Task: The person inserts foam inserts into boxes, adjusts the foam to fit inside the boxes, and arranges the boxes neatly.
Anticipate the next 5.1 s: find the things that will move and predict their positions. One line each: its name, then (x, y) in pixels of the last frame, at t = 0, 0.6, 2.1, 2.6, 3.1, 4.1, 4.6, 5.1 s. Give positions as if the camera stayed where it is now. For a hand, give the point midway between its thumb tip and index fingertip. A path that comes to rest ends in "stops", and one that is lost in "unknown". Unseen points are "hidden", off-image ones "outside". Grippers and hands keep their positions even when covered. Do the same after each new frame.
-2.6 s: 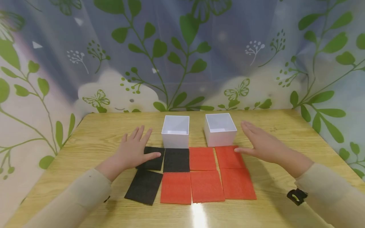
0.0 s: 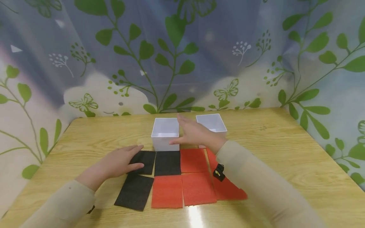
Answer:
left hand: (146, 153) (144, 155) (144, 156) (147, 156) (131, 166) (137, 156) stops

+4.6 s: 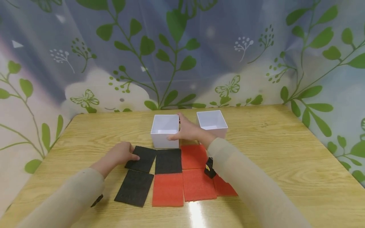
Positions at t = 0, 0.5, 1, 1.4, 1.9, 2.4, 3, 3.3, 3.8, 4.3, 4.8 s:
black foam square: (140, 159) (142, 158) (136, 153) (131, 143) (140, 136) (153, 128) (159, 124) (162, 124) (165, 123) (166, 123) (167, 126)
left hand: (137, 155) (137, 152) (131, 145) (126, 137) (133, 131) (146, 125) (151, 122) (155, 122) stops

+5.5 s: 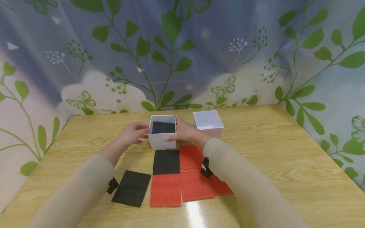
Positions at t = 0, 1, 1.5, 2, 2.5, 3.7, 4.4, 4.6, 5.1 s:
black foam square: (132, 188) (132, 188) (132, 188) (132, 188) (133, 189) (139, 170) (153, 147) (158, 140) (161, 134)
left hand: (152, 129) (149, 141) (143, 152) (139, 172) (138, 184) (144, 169) (157, 148) (160, 142) (164, 135)

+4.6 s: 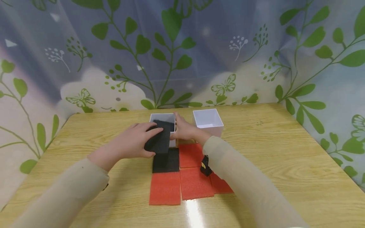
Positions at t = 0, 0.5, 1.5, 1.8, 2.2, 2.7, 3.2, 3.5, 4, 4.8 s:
black foam square: (157, 139) (161, 132) (163, 126) (163, 124) (163, 122) (163, 122) (162, 122) (166, 122) (168, 124) (168, 124)
left hand: (160, 141) (164, 134) (167, 126) (167, 125) (166, 123) (167, 124) (167, 125) (175, 120) stops

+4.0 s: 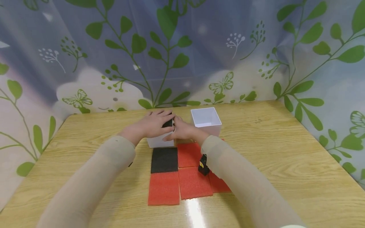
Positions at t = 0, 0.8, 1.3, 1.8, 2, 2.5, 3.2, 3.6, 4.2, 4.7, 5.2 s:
left hand: (175, 121) (175, 121) (172, 120) (170, 121) (165, 124) (162, 136) (168, 134) (159, 133) (161, 122) (169, 118) (172, 114)

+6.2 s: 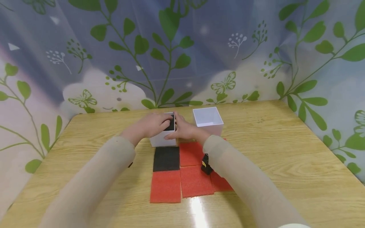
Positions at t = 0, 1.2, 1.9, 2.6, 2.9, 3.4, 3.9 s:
left hand: (173, 120) (161, 131) (155, 132) (162, 154) (168, 158) stops

